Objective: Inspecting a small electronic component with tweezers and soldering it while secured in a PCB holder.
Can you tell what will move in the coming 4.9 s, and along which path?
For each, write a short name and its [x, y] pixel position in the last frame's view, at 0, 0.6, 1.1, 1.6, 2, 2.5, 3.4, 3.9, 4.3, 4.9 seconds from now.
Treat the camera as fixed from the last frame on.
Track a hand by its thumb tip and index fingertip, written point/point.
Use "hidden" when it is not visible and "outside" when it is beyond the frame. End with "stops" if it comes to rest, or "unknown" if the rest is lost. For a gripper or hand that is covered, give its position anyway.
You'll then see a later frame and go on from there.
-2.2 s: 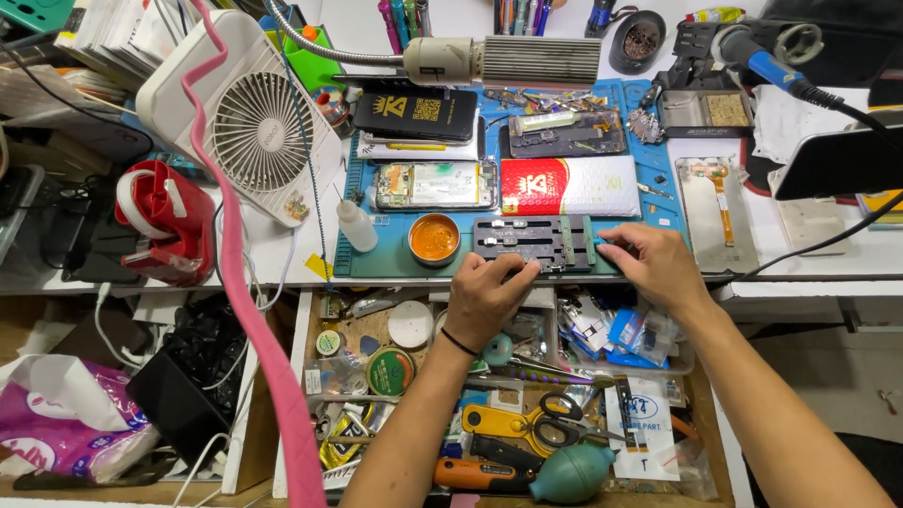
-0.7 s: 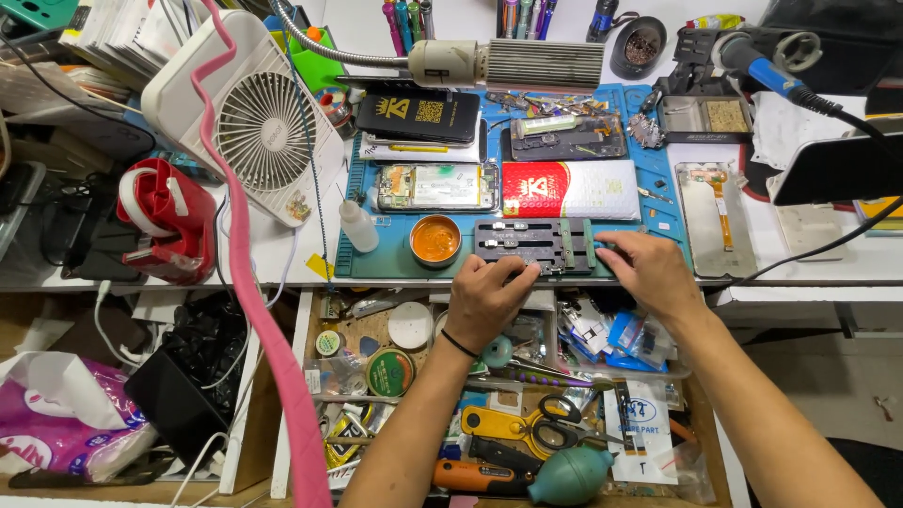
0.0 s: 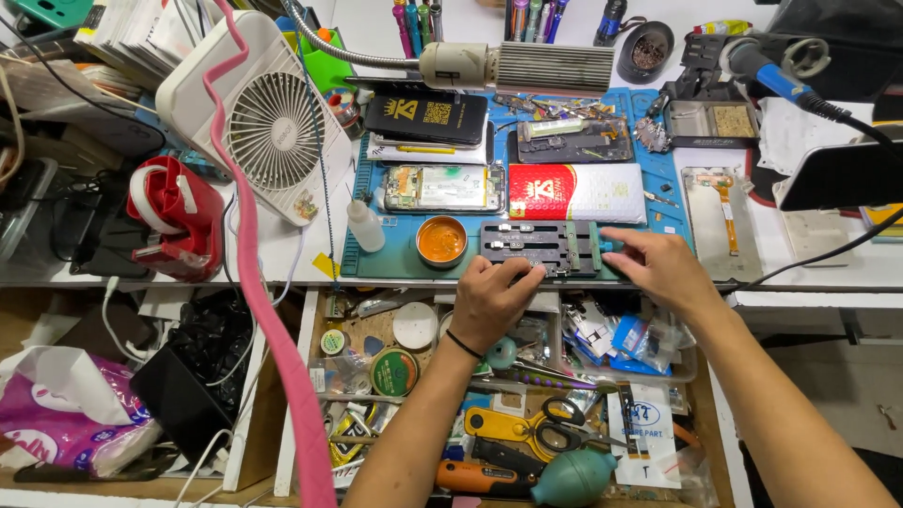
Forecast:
blue and black soldering iron: [776, 78] [776, 78] [776, 78] [778, 77] [819, 69] [799, 212] [724, 268] [732, 279] [729, 279] [737, 279]
left hand: [534, 271]/[542, 272] [535, 271]/[542, 272] [535, 271]/[542, 273] [534, 270]/[540, 270] [534, 270]/[540, 270] [527, 283]/[545, 265] [310, 324]/[315, 342] [358, 312]/[378, 307] [377, 281]/[373, 288] [394, 289]/[389, 278]
right hand: [610, 261]/[604, 237] [609, 253]/[599, 237] [608, 261]/[604, 235] [760, 90]/[817, 60] [855, 48]/[844, 62] [822, 279]/[819, 241] [767, 301]/[746, 262] [757, 282]/[749, 284] [757, 284]/[751, 292] [766, 282]/[754, 289]

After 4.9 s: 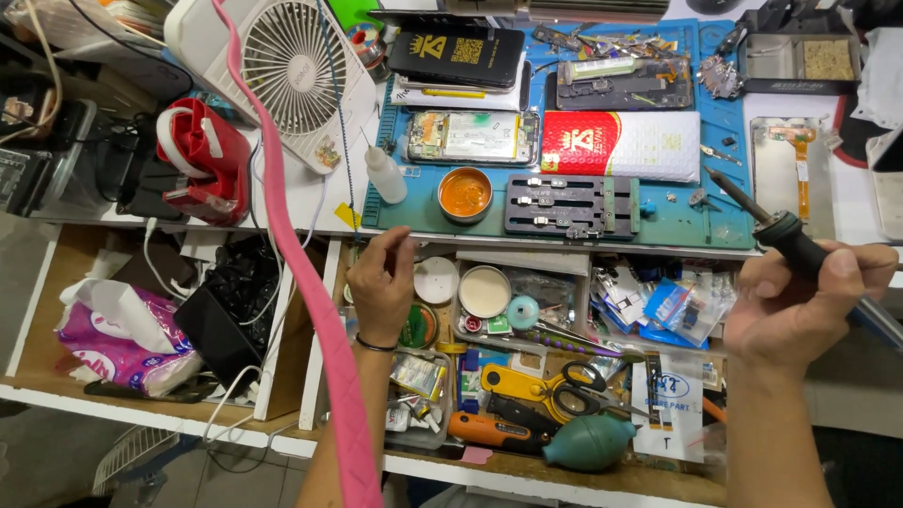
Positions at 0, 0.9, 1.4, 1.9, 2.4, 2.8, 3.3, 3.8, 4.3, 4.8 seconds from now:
metal tweezers: [573, 336] [589, 342] [405, 253] [404, 231] [427, 193] [417, 187] [525, 224] [534, 232] [542, 237] [541, 238]
left hand: [411, 243]/[407, 231] [565, 338]/[589, 330] [416, 245]/[418, 254] [407, 236]/[414, 218] [441, 194]/[439, 187] [421, 181]/[429, 181] [533, 225]/[537, 219] [537, 236]/[537, 228] [547, 243]/[552, 231] [550, 245]/[552, 233]

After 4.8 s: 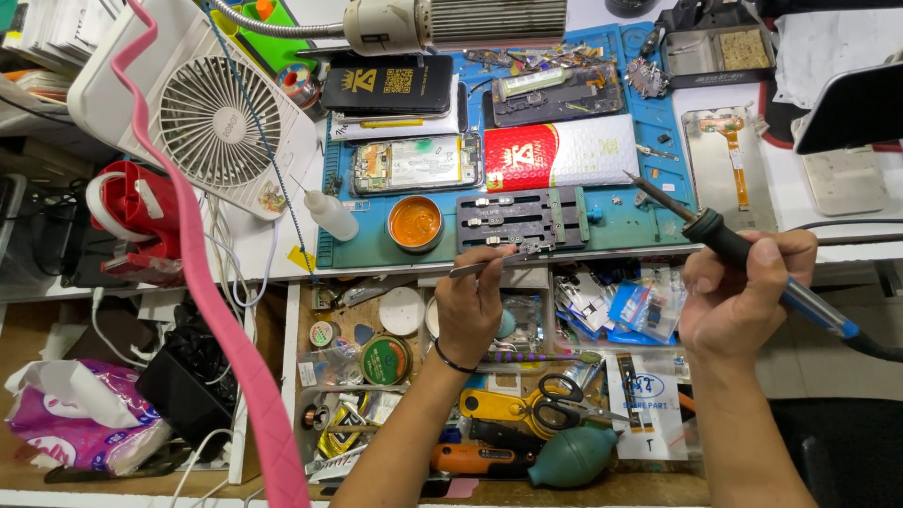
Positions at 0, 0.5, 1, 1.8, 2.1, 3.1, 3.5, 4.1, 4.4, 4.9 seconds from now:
metal tweezers: [485, 262] [485, 262] [493, 266] [369, 246] [372, 233] [477, 261] stops
left hand: [497, 267]/[499, 254] [496, 266]/[500, 254] [506, 269]/[510, 254] [374, 244]/[377, 236] [381, 229]/[381, 231] [490, 262]/[495, 257] [496, 263]/[504, 253] stops

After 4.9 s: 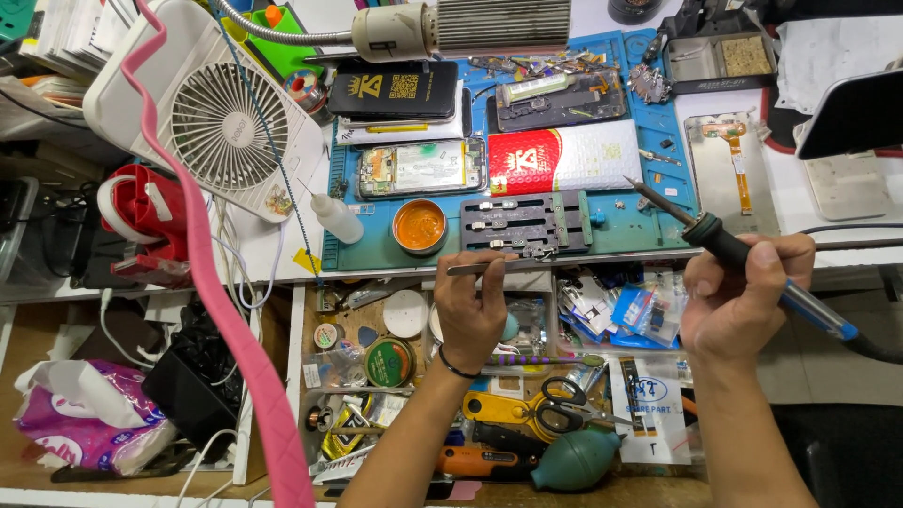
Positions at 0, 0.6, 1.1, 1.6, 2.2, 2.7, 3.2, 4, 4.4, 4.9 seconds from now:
blue and black soldering iron: [728, 248] [727, 249] [726, 248] [726, 248] [725, 247] [724, 248] [726, 248] [723, 248] [718, 250] [694, 257]
metal tweezers: [487, 265] [482, 263] [483, 266] [365, 248] [373, 232] [358, 237] [473, 264] [488, 266] [494, 267] [500, 267]
left hand: [500, 266]/[506, 259] [494, 264]/[501, 255] [496, 266]/[502, 260] [371, 244]/[374, 239] [385, 232]/[384, 237] [358, 234]/[364, 231] [481, 261]/[489, 257] [505, 266]/[506, 258] [512, 267]/[513, 260] [517, 268]/[518, 259]
right hand: [761, 247]/[753, 253] [761, 248]/[756, 254] [760, 249]/[754, 255] [756, 250]/[753, 254] [759, 247]/[753, 254] [758, 249]/[752, 255] [759, 246]/[752, 252] [757, 248]/[750, 254] [749, 248]/[744, 257] [721, 252]/[713, 259]

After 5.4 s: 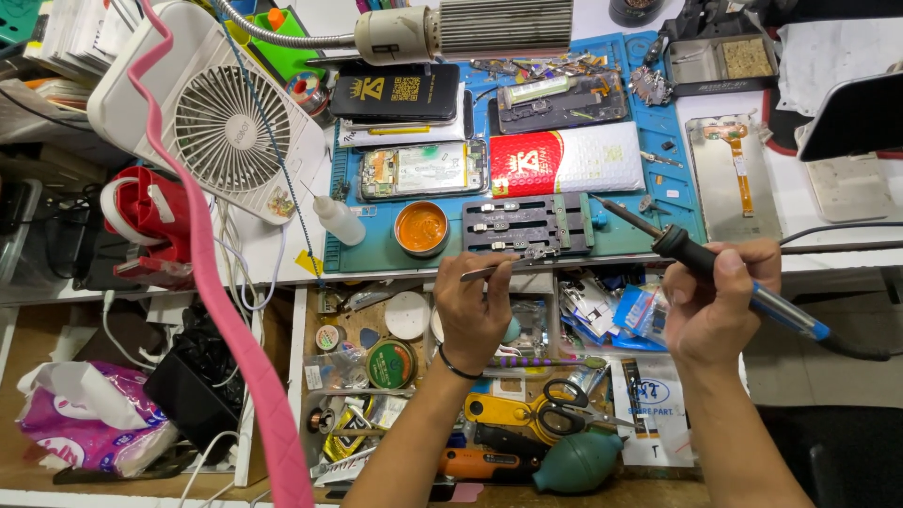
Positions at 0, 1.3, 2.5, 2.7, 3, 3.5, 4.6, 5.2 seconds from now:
metal tweezers: [492, 268] [500, 272] [500, 274] [499, 274] [507, 277] [427, 280] hidden hidden
left hand: [509, 267]/[510, 261] [520, 269]/[521, 260] [513, 270]/[512, 265] [514, 272]/[513, 266] [523, 273]/[523, 265] [446, 272]/[461, 267] [301, 438]/[272, 425] [294, 406]/[231, 407]

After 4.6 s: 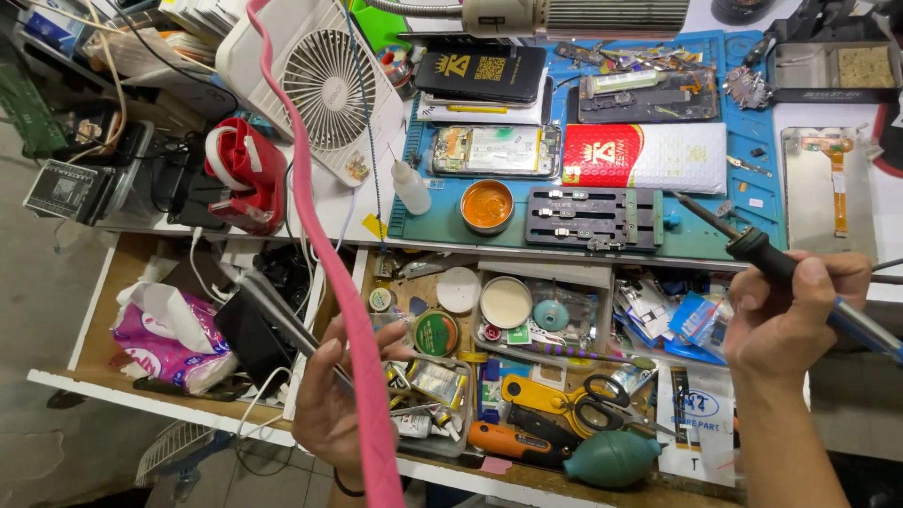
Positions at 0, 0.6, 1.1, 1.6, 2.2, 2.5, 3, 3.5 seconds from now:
metal tweezers: [289, 325] hidden [392, 299] [533, 353] stops
small round teal spool: [550, 315] [550, 315] [550, 315] [550, 315] [550, 315] [550, 297] [550, 264] [550, 225]
left hand: [366, 370]/[346, 352] [364, 341]/[313, 330] [391, 335]/[408, 320] [459, 339]/[463, 324] [515, 310]/[508, 306] [560, 317]/[543, 322] [542, 295]/[558, 292] [555, 232]/[553, 192]

